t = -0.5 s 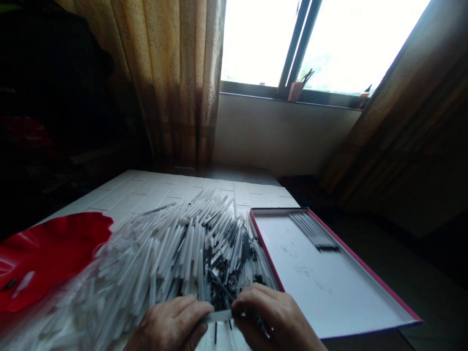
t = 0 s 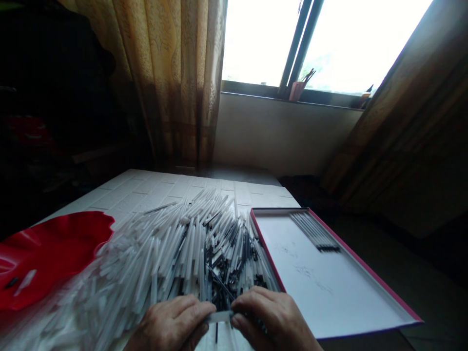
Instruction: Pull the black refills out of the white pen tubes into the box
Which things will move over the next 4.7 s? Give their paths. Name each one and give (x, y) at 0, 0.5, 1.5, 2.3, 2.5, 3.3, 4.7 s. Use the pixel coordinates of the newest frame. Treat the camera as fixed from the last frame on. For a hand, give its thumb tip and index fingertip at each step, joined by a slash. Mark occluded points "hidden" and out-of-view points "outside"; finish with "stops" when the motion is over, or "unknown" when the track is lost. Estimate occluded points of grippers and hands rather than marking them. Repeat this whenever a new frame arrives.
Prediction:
translucent white pen tube: (218, 317) (219, 315) (218, 314) (230, 283) (242, 261) (231, 271) (217, 294)
left hand: (204, 324)/(215, 312) (205, 323)/(216, 312) (204, 325)/(214, 316) (195, 296)/(201, 279) (189, 285)/(194, 275) (46, 320)/(55, 312) (185, 305)/(191, 305)
right hand: (236, 316)/(231, 318) (239, 306)/(239, 325) (241, 316)/(233, 313) (264, 283)/(259, 288) (270, 270)/(270, 271) (252, 278)/(255, 275) (252, 288)/(242, 281)

